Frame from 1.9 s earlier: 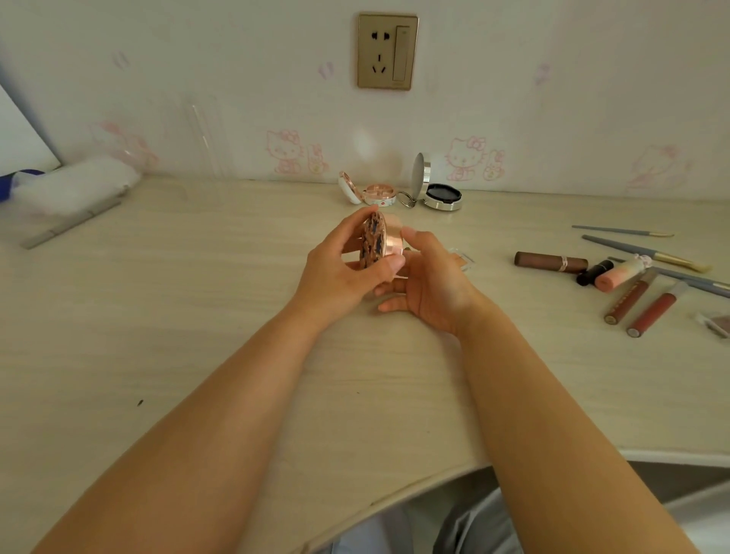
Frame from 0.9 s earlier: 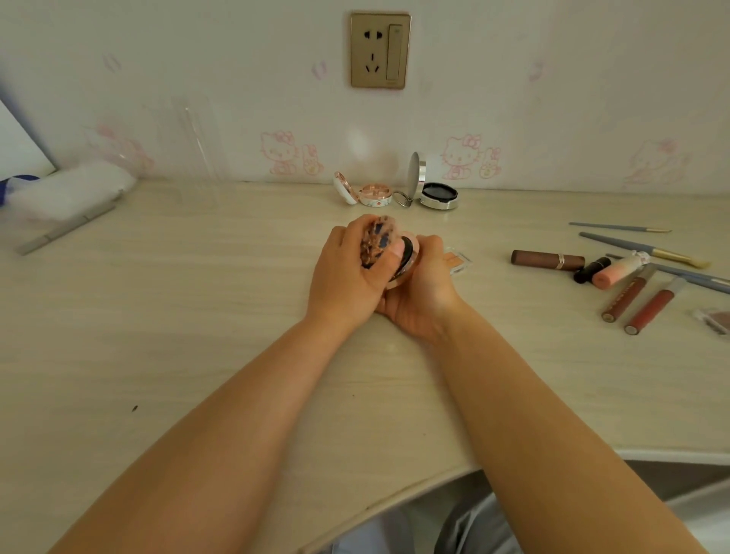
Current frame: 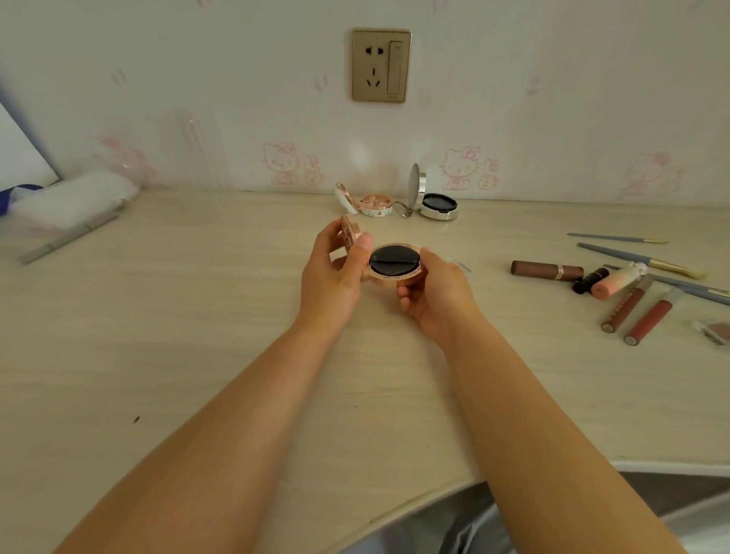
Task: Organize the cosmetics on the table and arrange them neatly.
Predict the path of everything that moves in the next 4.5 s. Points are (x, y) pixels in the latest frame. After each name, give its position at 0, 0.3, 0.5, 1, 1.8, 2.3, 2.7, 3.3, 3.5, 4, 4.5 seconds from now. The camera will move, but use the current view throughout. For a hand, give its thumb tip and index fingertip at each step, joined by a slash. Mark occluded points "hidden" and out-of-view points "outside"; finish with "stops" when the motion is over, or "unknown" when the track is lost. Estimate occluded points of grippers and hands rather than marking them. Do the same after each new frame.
rose-gold patterned cushion compact: (386, 258) (406, 242) (441, 217) (510, 213) (508, 213) (510, 204) stops
brown lipstick with gold band: (570, 273) (570, 273) (570, 273) (570, 273) (570, 273) (570, 273) (570, 273) (568, 273) (558, 275) (499, 260) (464, 263)
brown lipstick cap: (534, 270) (534, 270) (534, 270) (534, 270) (534, 270) (534, 270) (534, 270) (544, 272) (544, 274) (520, 224) (500, 245)
left hand: (372, 232)/(354, 214) (406, 213)/(382, 199) (446, 191)/(421, 172) (514, 184)/(484, 178) (513, 194)/(498, 198) (504, 186)/(502, 211) (496, 202)/(480, 200) (543, 271)/(539, 253) (546, 268)/(540, 255) (496, 231)/(484, 204) (480, 263)/(459, 259)
right hand: (420, 253)/(396, 261) (439, 247)/(422, 253) (469, 230)/(457, 231) (505, 230)/(523, 223) (505, 222)/(535, 228) (503, 213)/(530, 223) (525, 218)/(535, 208) (585, 263)/(572, 251) (565, 266)/(554, 253) (500, 232)/(497, 242) (476, 246)/(471, 262)

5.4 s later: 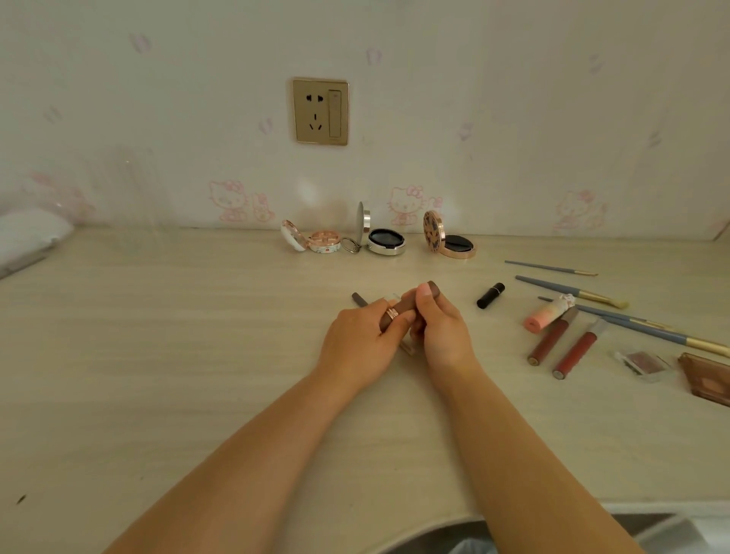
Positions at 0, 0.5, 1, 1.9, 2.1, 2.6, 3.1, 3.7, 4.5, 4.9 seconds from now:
brown lipstick with gold band: (388, 319) (394, 311) (437, 275) (491, 209) (493, 219) (495, 226) stops
brown lipstick cap: (417, 297) (420, 294) (471, 249) (521, 210) (512, 224) (519, 232) stops
small black lipstick: (497, 289) (497, 289) hidden hidden hidden hidden (411, 246) (401, 252) (413, 263) (417, 253)
small black lipstick cap: (486, 299) (486, 299) hidden hidden hidden hidden (405, 254) (393, 264) (429, 248) (434, 250)
left hand: (411, 307)/(390, 331) (395, 304)/(395, 315) (461, 269)/(446, 264) (499, 218)/(489, 215) (500, 227)/(489, 222) (501, 236)/(491, 227) (485, 223)/(497, 211) (384, 266)/(376, 261) (414, 250)/(411, 243) (421, 250)/(414, 261)
right hand: (418, 285)/(403, 303) (407, 299)/(395, 302) (461, 253)/(444, 262) (519, 208)/(515, 215) (509, 223)/(512, 229) (515, 235)/(520, 237) (525, 230)/(527, 217) (440, 271)/(426, 261) (420, 247)/(417, 248) (424, 249)/(421, 258)

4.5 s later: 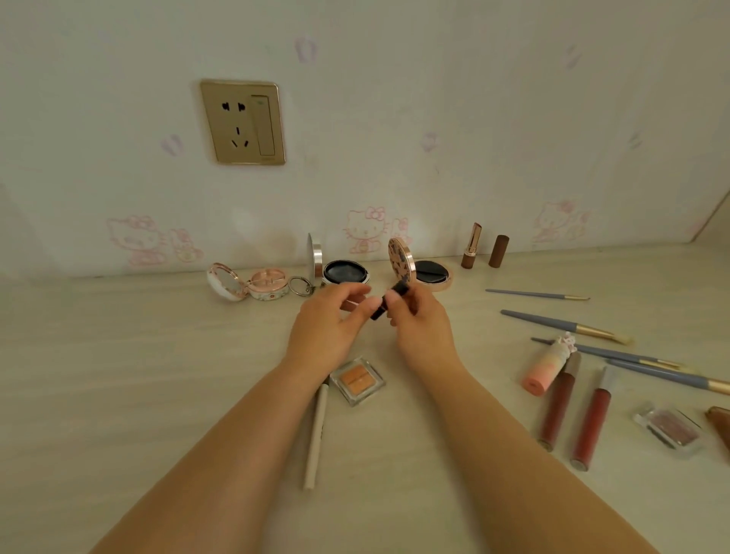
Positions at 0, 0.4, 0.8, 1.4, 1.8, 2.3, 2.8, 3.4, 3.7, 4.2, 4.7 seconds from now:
small black lipstick: (380, 311) (384, 298) (415, 299) (527, 267) (474, 236) (478, 261) stops
small black lipstick cap: (398, 290) (404, 293) (431, 291) (541, 238) (530, 241) (503, 263) stops
pink lip gloss with white ornate cap: (550, 364) (550, 364) (550, 364) (550, 364) (550, 364) (550, 364) (550, 364) (553, 356) (483, 336) (311, 381) (308, 388)
left hand: (380, 295)/(375, 284) (388, 295)/(381, 307) (410, 289)/(415, 313) (538, 261)/(540, 270) (480, 238)/(479, 236) (485, 260)/(473, 260) (501, 266)/(489, 255) (555, 352)/(523, 361) (495, 338)/(462, 332) (316, 391)/(298, 373) (306, 393)/(305, 384)
right hand: (387, 290)/(384, 291) (392, 291)/(389, 305) (415, 289)/(413, 304) (533, 232)/(523, 251) (527, 234)/(520, 240) (496, 261)/(499, 266) (528, 257)/(525, 258) (591, 323)/(566, 315) (537, 313)/(533, 301) (325, 387)/(329, 356) (316, 391)/(327, 374)

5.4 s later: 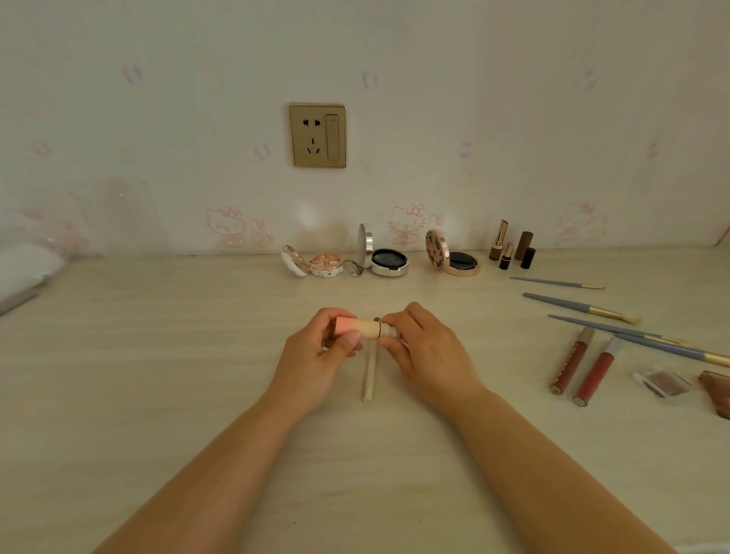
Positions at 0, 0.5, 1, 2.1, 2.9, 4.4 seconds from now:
pink lip gloss with white ornate cap: (366, 328) (368, 332) (369, 331) (368, 329) (337, 302) (329, 295)
left hand: (356, 331)/(358, 319) (362, 335)/(364, 321) (365, 328)/(362, 317) (346, 318)/(348, 321) (314, 299)/(310, 300) (309, 298)/(299, 277)
right hand: (378, 332)/(381, 323) (375, 336)/(383, 330) (376, 333)/(386, 329) (382, 331)/(384, 315) (351, 305)/(349, 286) (369, 282)/(368, 276)

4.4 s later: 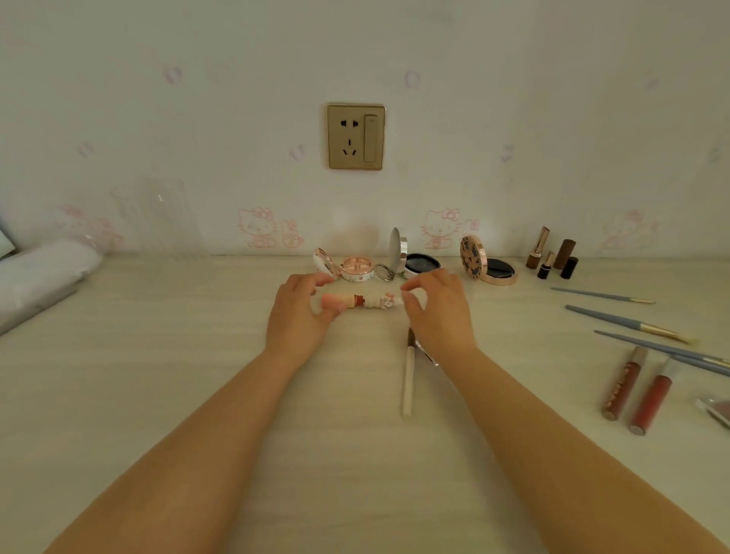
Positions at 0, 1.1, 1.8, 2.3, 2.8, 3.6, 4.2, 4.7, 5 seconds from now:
brown Colorkey lip gloss with gold cap: (624, 384) (637, 390) (571, 351) (381, 351) (380, 348) stops
left hand: (342, 304)/(332, 281) (633, 379)/(589, 371) (550, 352)/(548, 378) (370, 352)/(367, 344) (367, 350)/(363, 341) (351, 341)/(349, 343) (354, 345)/(345, 340) stops
right hand: (404, 290)/(403, 283) (658, 380)/(644, 373) (630, 334)/(639, 314) (417, 306)/(409, 342) (413, 320)/(411, 349) (411, 338)/(407, 349) (413, 332)/(409, 352) (412, 347)/(412, 346) (417, 341)/(412, 346)

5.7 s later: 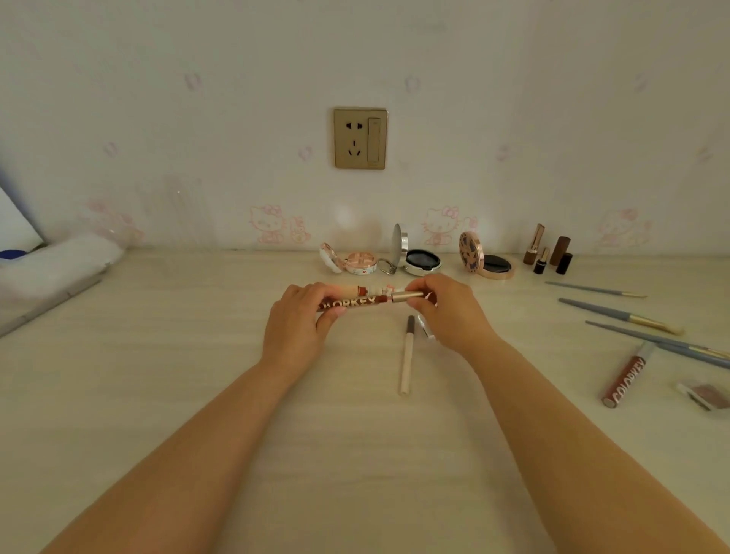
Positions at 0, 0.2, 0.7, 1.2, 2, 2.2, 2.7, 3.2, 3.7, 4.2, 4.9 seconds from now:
brown Colorkey lip gloss with gold cap: (367, 300) (357, 293) (356, 304) (353, 308) stops
red Colorkey lip gloss with silver cap: (628, 377) (628, 377) (628, 377) (628, 377) (628, 377) (628, 377) (628, 377) (637, 373) (609, 369) (412, 338) (395, 342)
left hand: (341, 305)/(338, 295) (333, 296)/(336, 287) (338, 304)/(340, 294) (334, 307)/(334, 298) (340, 309)/(335, 296) (345, 309)/(336, 294) (452, 322)/(451, 301) (646, 401)/(610, 366) (600, 368)/(578, 355) (403, 335)/(393, 328) (362, 327)/(361, 352)
right hand: (411, 293)/(404, 288) (395, 289)/(392, 284) (388, 302)/(388, 296) (392, 305)/(391, 298) (388, 300)/(389, 296) (386, 296)/(389, 295) (502, 313)/(491, 311) (682, 381)/(650, 370) (636, 373)/(629, 355) (446, 334)/(441, 334) (416, 339)/(409, 336)

